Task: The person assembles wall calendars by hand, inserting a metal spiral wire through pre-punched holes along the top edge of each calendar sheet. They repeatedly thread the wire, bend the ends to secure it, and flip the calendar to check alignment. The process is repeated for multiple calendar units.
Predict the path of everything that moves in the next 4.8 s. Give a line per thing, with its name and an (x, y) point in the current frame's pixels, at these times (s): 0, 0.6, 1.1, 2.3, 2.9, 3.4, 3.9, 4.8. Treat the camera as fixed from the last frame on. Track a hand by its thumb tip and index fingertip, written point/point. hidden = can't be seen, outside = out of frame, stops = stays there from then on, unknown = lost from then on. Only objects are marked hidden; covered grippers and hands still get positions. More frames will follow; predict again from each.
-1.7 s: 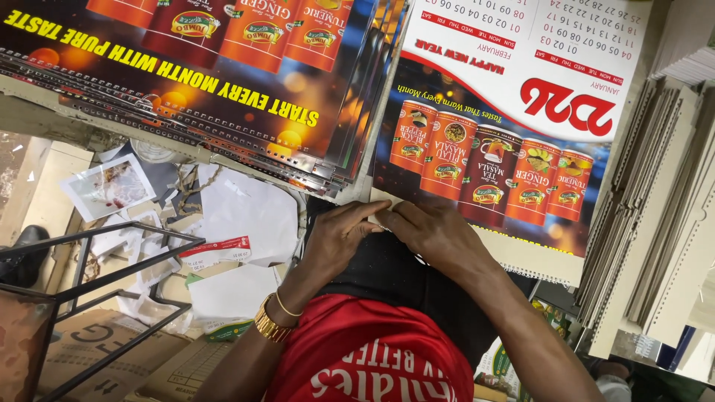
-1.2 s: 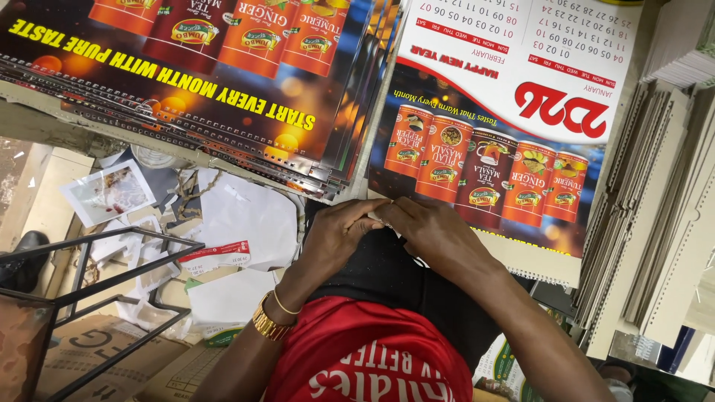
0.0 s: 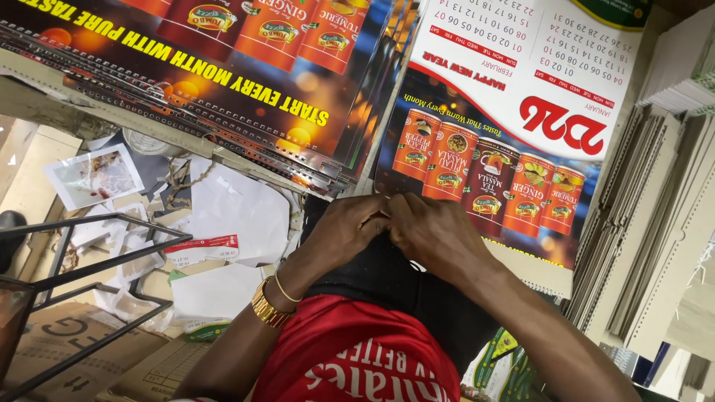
2026 spice wall calendar: (509, 125) (507, 120) (504, 123) (506, 121) (502, 130) (501, 138) (494, 144) (496, 151)
white spiral binding wire: hidden (398, 215) (394, 218) (410, 206) (387, 239) (378, 252) (399, 317) (439, 279)
left hand: (391, 215)/(395, 211) (397, 209)/(398, 200) (389, 217)/(389, 191) (383, 213)/(396, 207) (351, 231)/(358, 221) (374, 224)/(372, 229) (371, 215)/(352, 210) (398, 274)/(410, 270)
right hand: (398, 220)/(407, 223) (404, 205)/(399, 201) (392, 210)/(384, 207) (433, 200)/(434, 196) (371, 246)/(360, 239) (361, 289)/(355, 280) (390, 380)/(372, 377) (518, 270)/(468, 261)

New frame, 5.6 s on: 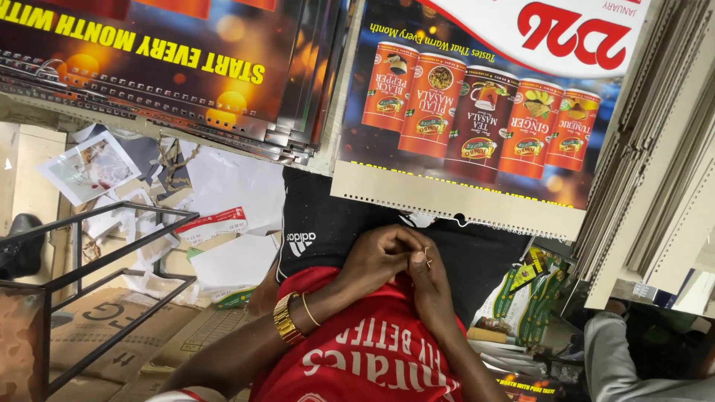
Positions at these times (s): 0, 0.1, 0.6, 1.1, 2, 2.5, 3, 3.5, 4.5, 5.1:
2026 spice wall calendar: (492, 84) (492, 84) (491, 86) (488, 86) (475, 73) (480, 72) (483, 73) (482, 70) (485, 71) (485, 76)
white spiral binding wire: (426, 258) (430, 259) (411, 214) (411, 212) (382, 209) (382, 209) (384, 208) (384, 207) hidden hidden
left hand: (419, 255)/(422, 252) (410, 252)/(420, 240) (392, 216)/(391, 212) (388, 212)/(387, 212) (382, 209)/(390, 209) (382, 211)/(388, 214) (381, 212)/(389, 212) (385, 209)/(389, 206) (385, 214)/(390, 212) (380, 215)/(385, 213)
right hand: (419, 251)/(404, 232) (426, 241)/(407, 231) (424, 218)/(427, 218) (410, 227)/(417, 219) (386, 198)/(376, 199) (384, 205)/(389, 202) (388, 199)/(380, 198) (384, 209)/(382, 200) (376, 211)/(386, 201) (390, 198)/(378, 199)

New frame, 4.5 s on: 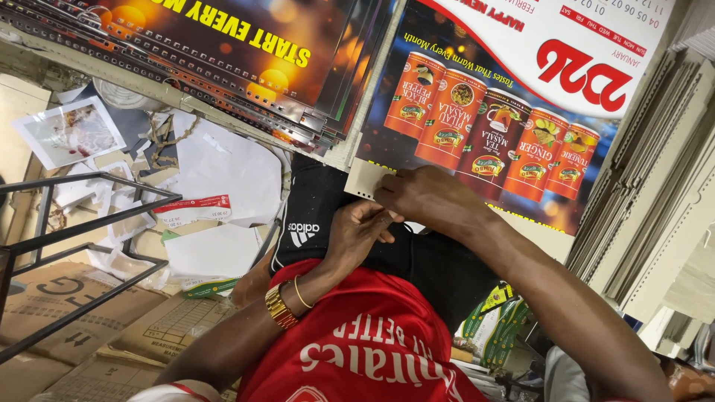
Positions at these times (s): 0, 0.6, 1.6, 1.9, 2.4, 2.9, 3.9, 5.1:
2026 spice wall calendar: (509, 92) (509, 96) (501, 97) (502, 102) (505, 107) (504, 118) (534, 102) (534, 102)
white spiral binding wire: hidden hidden hidden hidden hidden (405, 210) (405, 238) (450, 285)
left hand: (394, 214)/(398, 213) (388, 214)/(393, 213) (378, 208)/(385, 205) (373, 204)/(386, 209) (382, 184)/(393, 202) (377, 191)/(388, 209) (410, 203)/(416, 218) (438, 213)/(441, 219)
right hand: (384, 210)/(395, 202) (399, 200)/(388, 199) (385, 199)/(388, 202) (389, 196)/(392, 200) (409, 189)/(411, 183) (411, 205)/(417, 188) (431, 234)/(416, 231) (469, 318)/(455, 320)

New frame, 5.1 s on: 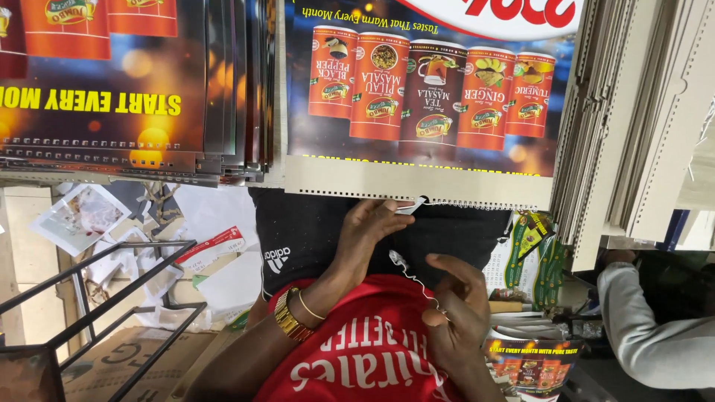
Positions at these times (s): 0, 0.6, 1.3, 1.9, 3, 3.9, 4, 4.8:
2026 spice wall calendar: (431, 65) (431, 65) (431, 65) (431, 65) (431, 65) (431, 65) (431, 65) (449, 46)
white spiral binding wire: (416, 279) (438, 303) (423, 255) outside (424, 259) hidden hidden hidden
white spiral binding wire: (483, 205) (483, 205) (483, 205) (483, 205) (483, 205) (483, 205) (483, 205) (520, 208)
left hand: (394, 202)/(403, 204) (410, 209)/(410, 207) (361, 212)/(364, 218) (399, 227)/(409, 230) (455, 251)/(445, 223) (414, 256)/(406, 260) (405, 247)/(389, 260) (424, 202)/(438, 192)
right hand: (435, 313)/(434, 310) (466, 240)/(467, 273) (403, 244)/(399, 223) outside (411, 216)/(397, 196) (394, 248)/(384, 249) (424, 238)/(416, 234) (441, 201)/(438, 193)

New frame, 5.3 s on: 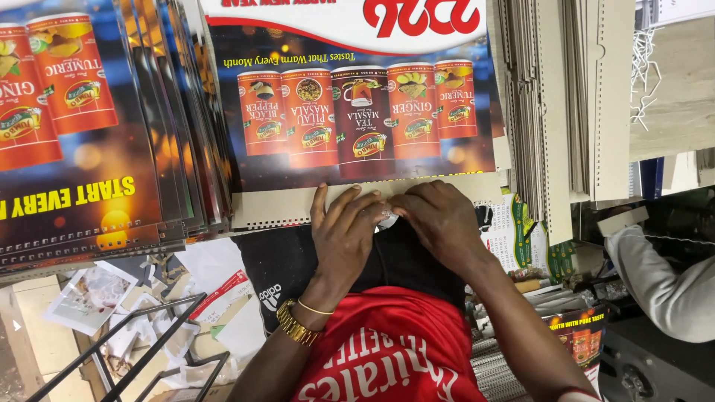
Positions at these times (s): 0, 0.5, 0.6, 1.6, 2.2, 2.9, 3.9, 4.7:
white spiral binding wire: hidden hidden hidden (420, 185) (413, 219) (460, 223) (477, 213) (438, 229)
left hand: (387, 212)/(384, 205) (385, 209)/(372, 210) (383, 210)/(371, 211) (375, 203)/(371, 182) (394, 212)/(408, 186) (390, 204)/(414, 178) (430, 199)/(446, 175) (433, 206)/(453, 187)
right hand: (396, 209)/(394, 204) (395, 210)/(405, 217) (394, 208)/(402, 216) (433, 176)/(428, 173) (422, 223)/(408, 231) (557, 277)/(534, 288) (584, 282)/(579, 325) (438, 204)/(439, 221)

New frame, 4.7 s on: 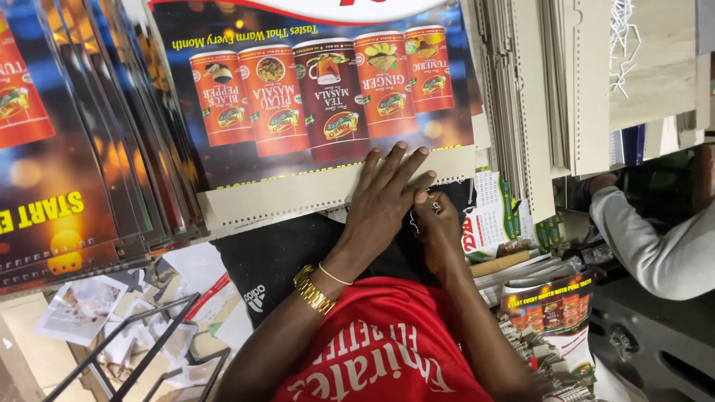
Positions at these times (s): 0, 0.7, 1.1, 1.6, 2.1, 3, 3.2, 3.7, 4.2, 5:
white spiral binding wire: (422, 214) (484, 212) (623, 266) (451, 203) (464, 214) (410, 273) (407, 242) (367, 223) (353, 225) hidden
left hand: (414, 194)/(433, 173) (433, 182)/(445, 154) (410, 175)/(441, 151) (428, 186)/(449, 159) (428, 184)/(447, 158) (398, 238)/(434, 238) (383, 217)/(413, 212) (349, 207)/(360, 201) (343, 200)/(353, 196) (363, 201)/(364, 206)
right hand: (419, 191)/(421, 207) (516, 189)/(508, 196) (656, 273)/(638, 271) (432, 205)/(448, 207) (449, 233)/(447, 260) (392, 262)/(396, 253) (391, 236)/(389, 223) (374, 205)/(365, 203) (355, 222)/(350, 206) (348, 208)/(345, 200)

